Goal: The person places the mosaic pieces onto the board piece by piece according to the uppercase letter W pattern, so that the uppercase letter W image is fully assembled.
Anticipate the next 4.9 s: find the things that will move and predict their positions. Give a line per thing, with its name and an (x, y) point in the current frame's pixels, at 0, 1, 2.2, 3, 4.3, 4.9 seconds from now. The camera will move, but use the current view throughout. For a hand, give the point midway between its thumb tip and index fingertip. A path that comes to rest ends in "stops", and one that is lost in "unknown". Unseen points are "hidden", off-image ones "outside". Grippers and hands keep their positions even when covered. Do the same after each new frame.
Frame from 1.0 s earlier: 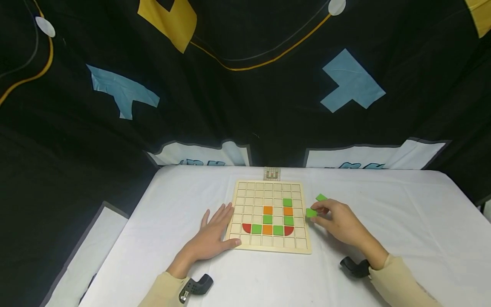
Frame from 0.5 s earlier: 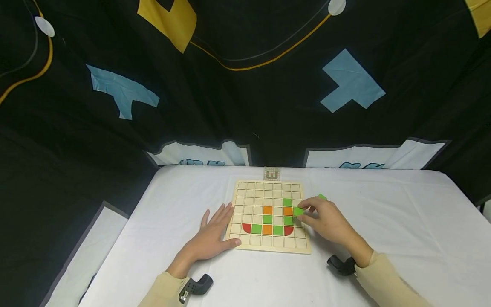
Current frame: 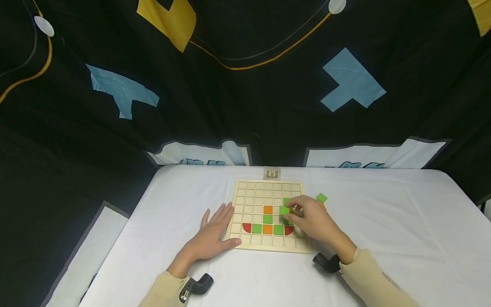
green square tile: (285, 211) (261, 210) (246, 216) stops
right hand: (278, 211) (255, 211) (240, 215) (242, 217) (258, 209) (288, 205)

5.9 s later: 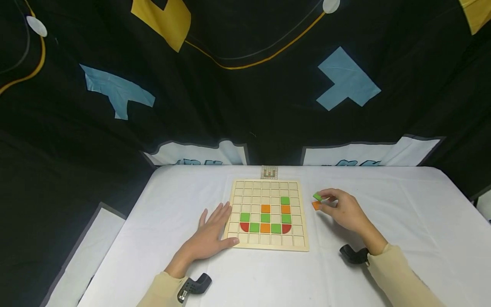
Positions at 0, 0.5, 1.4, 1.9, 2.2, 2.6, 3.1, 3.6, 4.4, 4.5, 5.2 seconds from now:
orange square tile: (317, 206) (317, 206) (317, 207) (318, 205) (315, 202) (310, 202) (299, 202) (286, 202) (264, 203) (262, 203) (252, 204)
right hand: (311, 200) (310, 204) (312, 207) (311, 205) (310, 203) (305, 202) (293, 202) (281, 202) (258, 203) (256, 204) (247, 204)

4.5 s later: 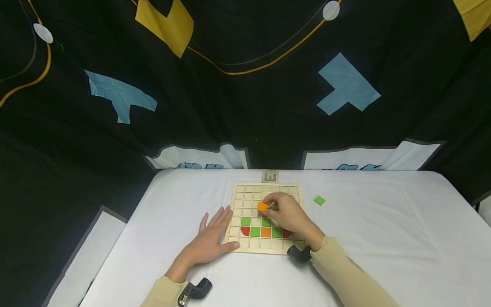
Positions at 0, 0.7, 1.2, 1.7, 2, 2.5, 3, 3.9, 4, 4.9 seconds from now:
orange square tile: (262, 206) (253, 208) (248, 209) stops
right hand: (257, 208) (248, 208) (243, 210) (242, 210) (242, 210) (242, 210) (243, 210) (267, 199) (272, 198) (306, 194)

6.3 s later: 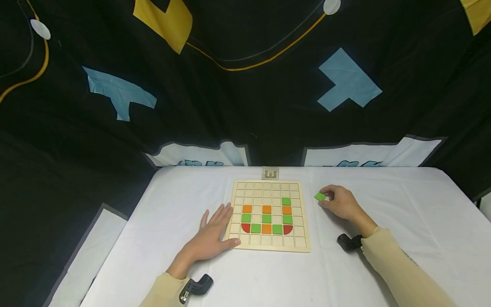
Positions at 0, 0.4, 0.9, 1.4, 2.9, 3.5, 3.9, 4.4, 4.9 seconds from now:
green square tile: (320, 197) (320, 197) (319, 197) (315, 195) (280, 194) (265, 197) (258, 197) (252, 197) (249, 198)
right hand: (314, 197) (314, 197) (313, 197) (309, 194) (273, 194) (259, 196) (252, 196) (246, 196) (243, 197)

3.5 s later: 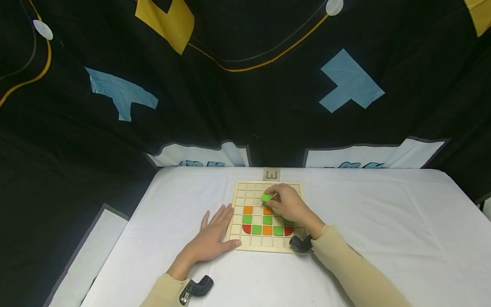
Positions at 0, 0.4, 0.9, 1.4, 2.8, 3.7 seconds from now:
green square tile: (266, 198) (259, 198) (253, 198) (250, 199) stops
right hand: (260, 197) (253, 197) (247, 197) (244, 198) (245, 198) (293, 192)

